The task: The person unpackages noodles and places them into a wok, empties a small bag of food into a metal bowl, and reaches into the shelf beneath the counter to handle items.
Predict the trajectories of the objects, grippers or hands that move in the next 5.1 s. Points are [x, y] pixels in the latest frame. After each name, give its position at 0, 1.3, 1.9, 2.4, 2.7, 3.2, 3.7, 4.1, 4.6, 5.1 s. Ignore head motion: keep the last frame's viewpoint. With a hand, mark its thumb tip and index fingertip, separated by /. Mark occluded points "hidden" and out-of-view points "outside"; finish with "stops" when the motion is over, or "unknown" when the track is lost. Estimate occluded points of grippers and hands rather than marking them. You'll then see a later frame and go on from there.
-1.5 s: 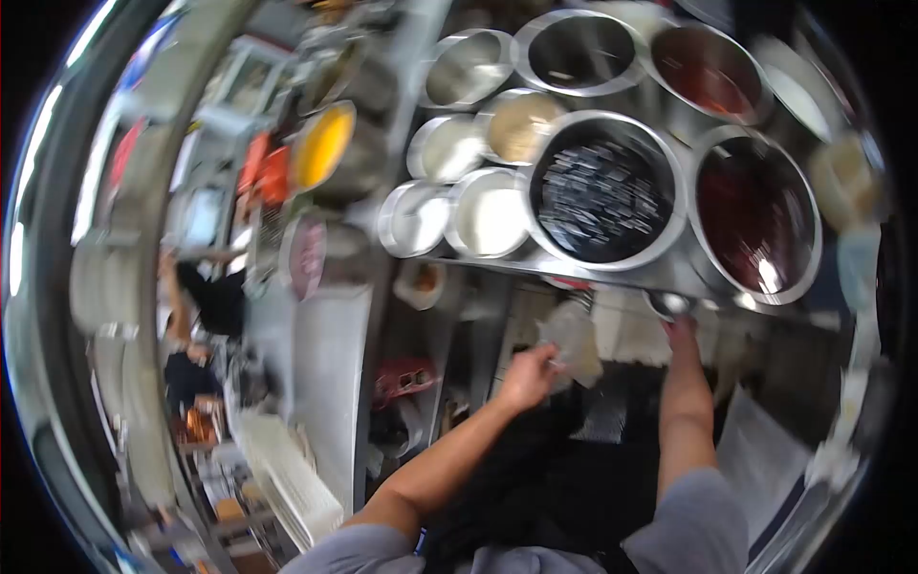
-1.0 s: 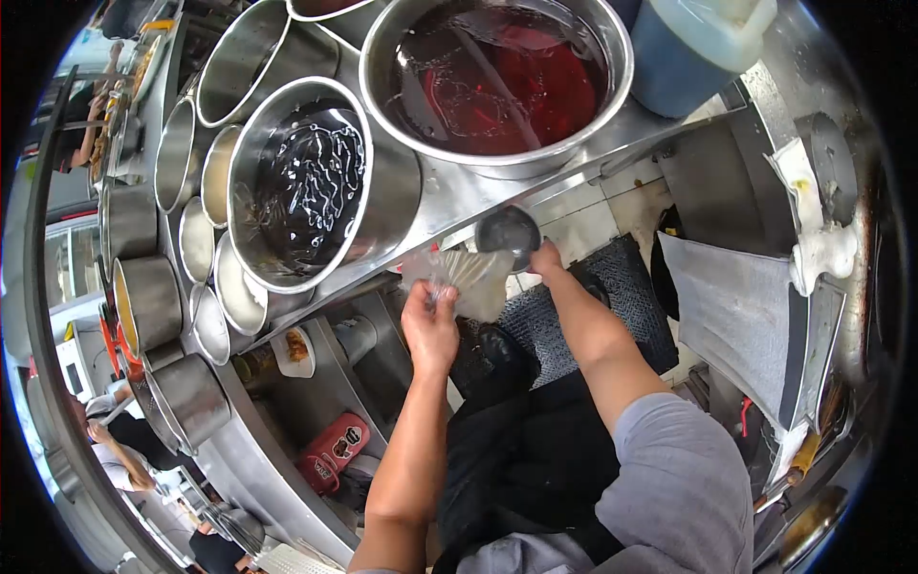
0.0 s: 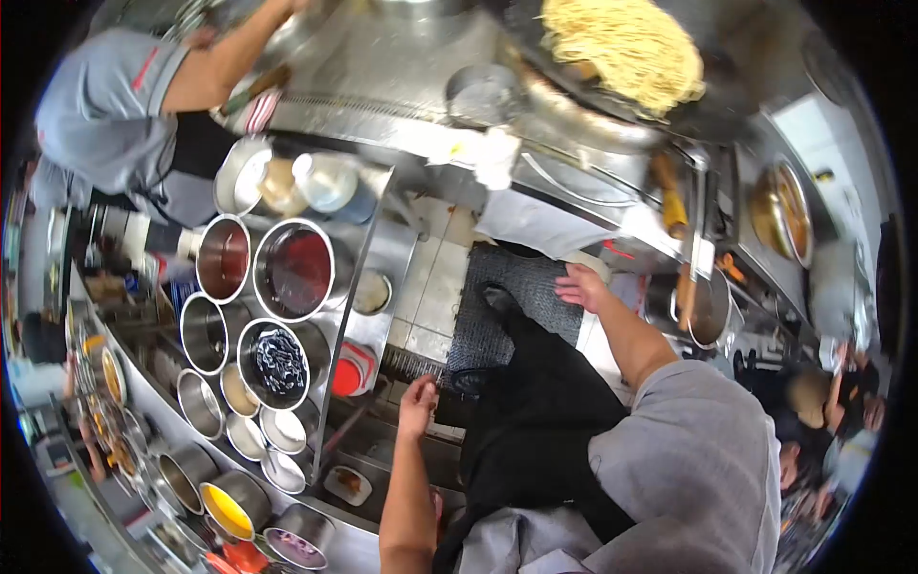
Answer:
white towel: [542, 225] [535, 224] [548, 247] [544, 258] [559, 258] [571, 256] [585, 237] hidden hidden hidden
left hand: [429, 383]/[428, 374] [581, 217]/[594, 219] [566, 236]/[583, 255] [558, 223]/[559, 224] [567, 222]/[553, 215] [599, 257]/[594, 246] [509, 308]/[502, 294] [724, 319]/[727, 316] [719, 401]/[715, 402] [728, 413]/[728, 408]
right hand: [567, 265]/[566, 266] [577, 191]/[560, 186] [567, 246]/[561, 235] [534, 240]/[535, 228] [548, 271]/[545, 260] [576, 260]/[566, 253] [688, 447]/[685, 444] [620, 459]/[622, 452] [409, 526]/[413, 524] outside

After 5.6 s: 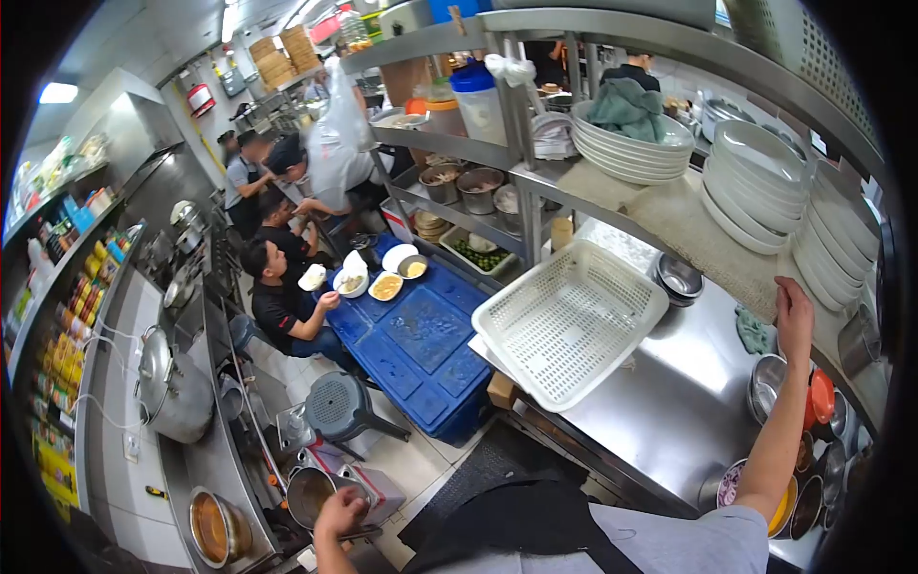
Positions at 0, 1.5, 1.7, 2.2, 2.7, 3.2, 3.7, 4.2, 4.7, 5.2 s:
left hand: [361, 503]/[354, 490] [723, 471]/[727, 452] [689, 494]/[694, 480] [660, 510]/[669, 497] [663, 489]/[671, 494] [654, 506]/[660, 496] [657, 498]/[658, 499] [672, 516]/[678, 499] [654, 500]/[651, 491] [655, 532]/[651, 516]
right hand: [785, 289]/[782, 279] [793, 262]/[789, 248] [791, 260]/[785, 248] stops

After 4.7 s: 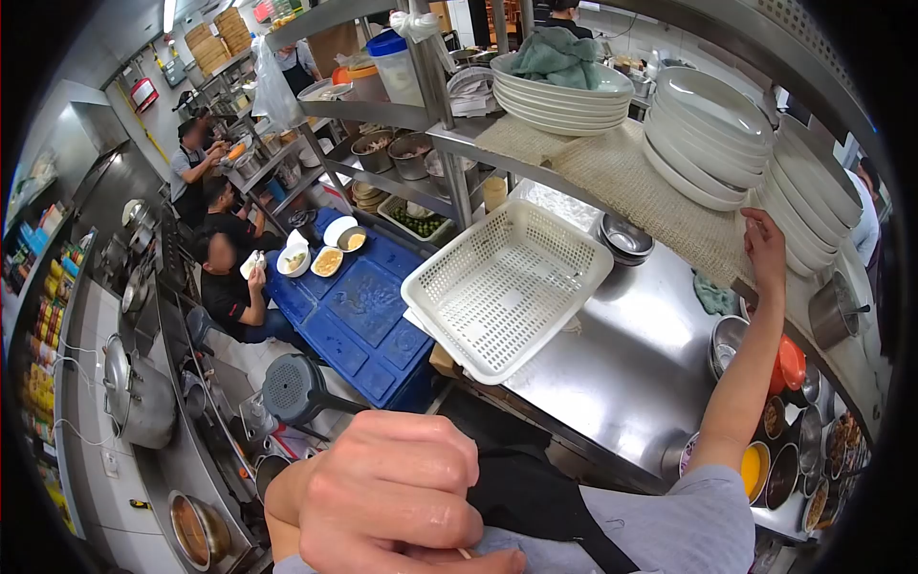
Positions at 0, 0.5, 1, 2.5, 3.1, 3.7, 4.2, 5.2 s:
left hand: [504, 549]/[499, 539] outside outside outside outside outside [408, 434]/[406, 416] [429, 513]/[439, 490]

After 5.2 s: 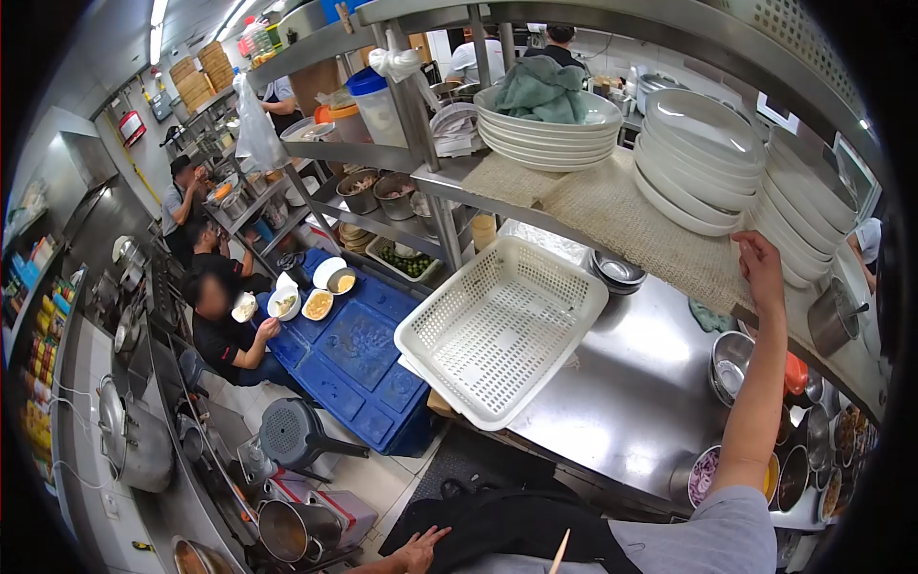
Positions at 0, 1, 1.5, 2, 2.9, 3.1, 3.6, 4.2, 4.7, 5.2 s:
left hand: [438, 555]/[447, 532] outside/[444, 538] unknown

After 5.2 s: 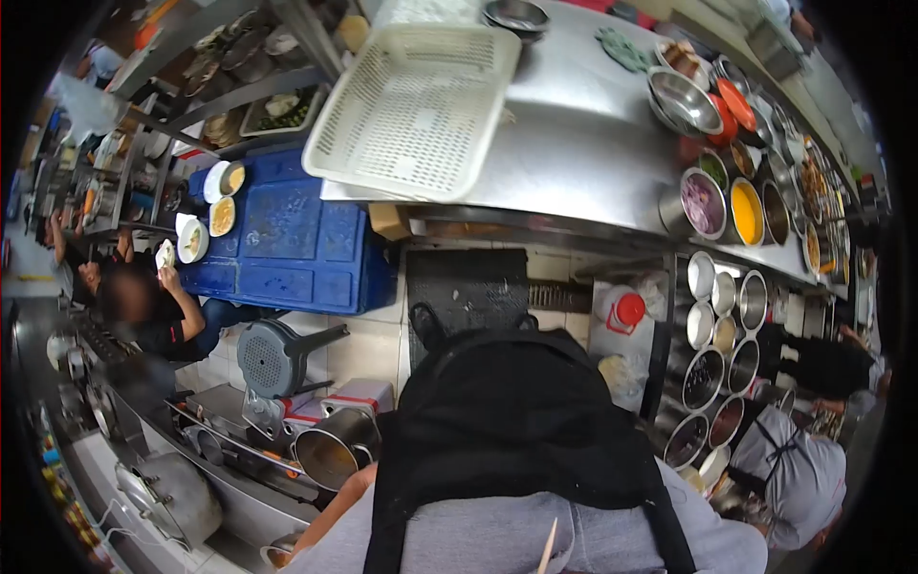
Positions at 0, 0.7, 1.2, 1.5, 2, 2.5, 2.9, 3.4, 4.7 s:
brown cardboard-topped box with yellow band: hidden hidden hidden hidden [447, 230] [450, 251] [468, 300] hidden hidden
left hand: [404, 457]/[405, 450] [382, 364]/[383, 374] [411, 411]/[418, 403] [436, 253]/[424, 252] [443, 234]/[434, 236] [428, 261]/[418, 257] [459, 304]/[462, 294] [490, 314]/[493, 308] [494, 206]/[494, 188]
right hand: [598, 459]/[593, 457] [567, 390]/[562, 394] [582, 416]/[576, 412] [579, 341]/[582, 332] [561, 343]/[565, 328] [558, 338]/[562, 324] [554, 333]/[557, 319] [551, 327]/[556, 312] [554, 306]/[556, 296]

